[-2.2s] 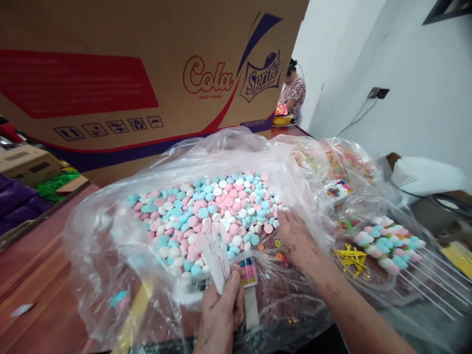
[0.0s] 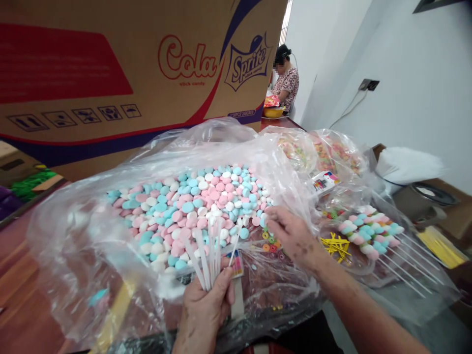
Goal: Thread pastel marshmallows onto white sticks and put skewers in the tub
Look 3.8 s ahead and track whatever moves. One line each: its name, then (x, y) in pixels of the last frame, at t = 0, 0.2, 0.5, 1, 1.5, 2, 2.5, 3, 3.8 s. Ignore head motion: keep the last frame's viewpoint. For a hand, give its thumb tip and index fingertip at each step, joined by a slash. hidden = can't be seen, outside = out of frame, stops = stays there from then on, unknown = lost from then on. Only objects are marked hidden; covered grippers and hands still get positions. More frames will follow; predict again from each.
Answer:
bunch of white sticks: (206, 261) (205, 263) (201, 264) (205, 264) (205, 263) (209, 263) (230, 260) (227, 262) (207, 266)
single white skewer stick: (233, 253) (230, 254) (226, 257) (230, 257) (230, 254) (233, 257) (248, 254) (240, 264) (229, 257)
yellow-green candy ring: hidden hidden hidden hidden hidden hidden (260, 228) (240, 263) (227, 265)
left hand: (235, 265)/(234, 264) (229, 266)/(229, 265) (227, 267)/(227, 266) (230, 268)/(231, 270) (230, 266)/(230, 267) (231, 270)/(233, 274) (239, 276)/(242, 289) (239, 274)/(240, 286) (227, 271)/(230, 277)
right hand: (267, 225)/(260, 224) (274, 219)/(268, 222) (278, 230)/(279, 238) (267, 233)/(265, 238) (273, 240)/(274, 247) (277, 245)/(269, 246) (263, 230)/(261, 226) (248, 261)/(236, 262) (264, 241)/(258, 242)

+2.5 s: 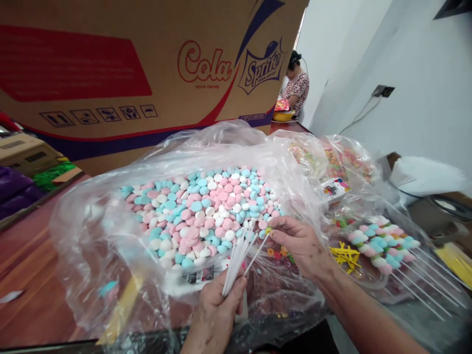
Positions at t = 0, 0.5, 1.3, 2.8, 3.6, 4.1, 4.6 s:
bunch of white sticks: (236, 261) (233, 262) (214, 265) (217, 266) (234, 255) (234, 257) hidden
single white skewer stick: (254, 257) (246, 266) (236, 258) (238, 258) (249, 251) (249, 251) hidden
yellow-green candy ring: (268, 231) (247, 264) (234, 266) (235, 266) (243, 263) (241, 264) hidden
left hand: (246, 277)/(248, 291) (245, 276)/(245, 288) (233, 272)/(235, 277) (236, 271)/(235, 274) (240, 270)/(242, 286) (241, 269)/(236, 294) unknown
right hand: (271, 233)/(269, 228) (256, 264)/(244, 263) (270, 244)/(264, 245) (269, 240)/(265, 243) (265, 221)/(269, 220) (264, 221)/(268, 222) (262, 233)/(257, 231)

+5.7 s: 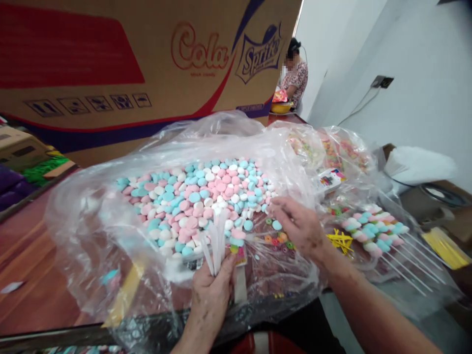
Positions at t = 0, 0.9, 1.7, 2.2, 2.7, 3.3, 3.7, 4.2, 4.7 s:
bunch of white sticks: (215, 246) (214, 250) (229, 229) (222, 222) (228, 230) (236, 233) (230, 232) (226, 238) (219, 252)
single white skewer stick: (236, 244) (237, 249) (248, 251) (239, 247) (253, 228) (257, 231) (248, 237) (254, 230) (248, 241)
blue and pink marshmallow: (237, 238) (238, 237) (245, 225) (238, 225) (250, 234) (254, 238) (248, 235) (252, 234) (241, 254)
yellow-green candy ring: hidden hidden hidden hidden (273, 205) (265, 210) (254, 224) (258, 224) (247, 245)
left hand: (236, 257)/(234, 266) (238, 254)/(240, 279) (237, 238)/(238, 240) (243, 233)/(239, 241) (248, 243)/(245, 267) (250, 248)/(247, 272) (246, 244)/(243, 270) (249, 248)/(251, 255) (244, 257)/(240, 267)
right hand: (274, 217)/(266, 210) (248, 248)/(246, 243) (246, 246)/(250, 247) (242, 266)/(239, 267) (276, 202)/(275, 205) (268, 209)/(265, 209) (265, 231)/(253, 215) (259, 215)/(263, 225) (243, 244)/(247, 248)

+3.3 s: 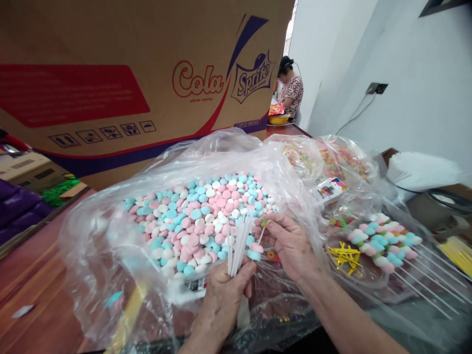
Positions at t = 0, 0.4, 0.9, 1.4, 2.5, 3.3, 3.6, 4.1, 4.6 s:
bunch of white sticks: (237, 247) (231, 246) (228, 252) (221, 267) (220, 269) (218, 269) (218, 268) (228, 267) (212, 267)
single white skewer stick: (258, 244) (250, 251) (255, 243) (249, 256) (245, 260) (244, 257) (244, 258) (253, 255) (238, 256)
blue and pink marshmallow: (255, 252) (250, 249) (254, 247) (243, 269) (243, 266) (242, 264) (242, 265) (249, 266) (237, 263)
yellow-green candy ring: (265, 223) (253, 238) (258, 237) (248, 259) (246, 255) (245, 253) (246, 254) (253, 256) (240, 251)
left hand: (252, 262)/(250, 288) (248, 259)/(245, 286) (250, 262)/(253, 269) (245, 272)/(243, 283) (245, 274)/(241, 282) (241, 274)/(240, 284) (242, 274)/(240, 283) (245, 276)/(246, 291) (238, 272)/(236, 282)
right hand: (267, 222)/(265, 222) (265, 244)/(252, 229) (259, 228)/(263, 239) (244, 259)/(249, 262) (282, 237)/(280, 240) (282, 229)/(273, 230) (269, 239)/(263, 241) (270, 227)/(261, 227) (275, 240)/(273, 240)

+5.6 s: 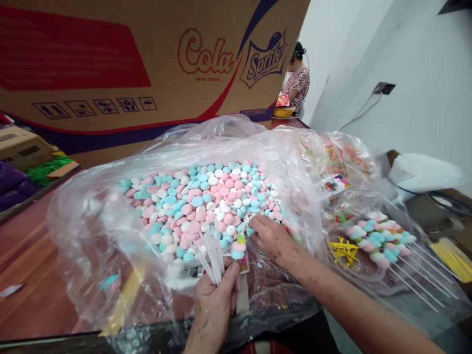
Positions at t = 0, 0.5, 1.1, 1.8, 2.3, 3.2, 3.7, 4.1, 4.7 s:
bunch of white sticks: (212, 257) (229, 256) (231, 254) (229, 254) (228, 254) (227, 253) (228, 253) (218, 255) (220, 255)
single white skewer stick: (240, 244) (252, 244) (253, 243) (248, 243) (249, 243) (248, 243) (246, 244) stops
blue and pink marshmallow: (238, 251) (247, 254) (248, 254) (245, 252) (246, 253) (245, 251) (244, 252) stops
yellow-green candy ring: (241, 241) (252, 244) (253, 244) (249, 243) (250, 243) (248, 242) (247, 243) stops
blue and white marshmallow: (251, 230) (261, 218) (261, 220) (255, 220) (258, 219) (253, 223) (249, 229) (244, 237) (244, 234)
left hand: (238, 261)/(234, 269) (245, 264)/(244, 279) (244, 264)/(241, 284) (245, 261)/(245, 273) (242, 262)/(244, 269) (243, 262)/(244, 274) (242, 263)/(244, 273) (239, 260)/(237, 271) (242, 261)/(239, 276)
right hand: (257, 232)/(250, 235) (264, 218)/(264, 214) (262, 218)/(259, 215) (259, 226)/(252, 219) (264, 215)/(261, 212) (260, 222)/(253, 220) (259, 233)/(245, 224) (258, 243)/(240, 229) (287, 230)/(284, 233)

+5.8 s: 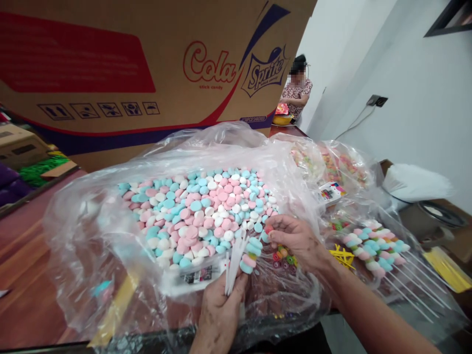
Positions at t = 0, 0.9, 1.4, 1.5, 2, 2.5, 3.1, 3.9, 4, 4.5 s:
bunch of white sticks: (235, 262) (236, 261) (222, 262) stops
single white skewer stick: (251, 257) (250, 258) (244, 251) stops
blue and white marshmallow: (254, 247) (253, 250) (245, 243) stops
red-orange candy ring: (268, 230) (256, 242) (249, 234) stops
left hand: (246, 275)/(248, 285) (245, 273)/(248, 281) (241, 268)/(237, 292) (241, 269)/(237, 291) (241, 270)/(241, 286) (241, 270)/(240, 288) (244, 269)/(242, 287) (241, 270)/(241, 277) (242, 270)/(242, 277) (244, 269)/(241, 285)
right hand: (270, 234)/(267, 227) (263, 251)/(249, 243) (278, 230)/(274, 232) (279, 233)/(271, 231) (268, 236)/(265, 239) (266, 247)/(259, 245) (282, 224)/(273, 223) (277, 220)/(268, 217) stops

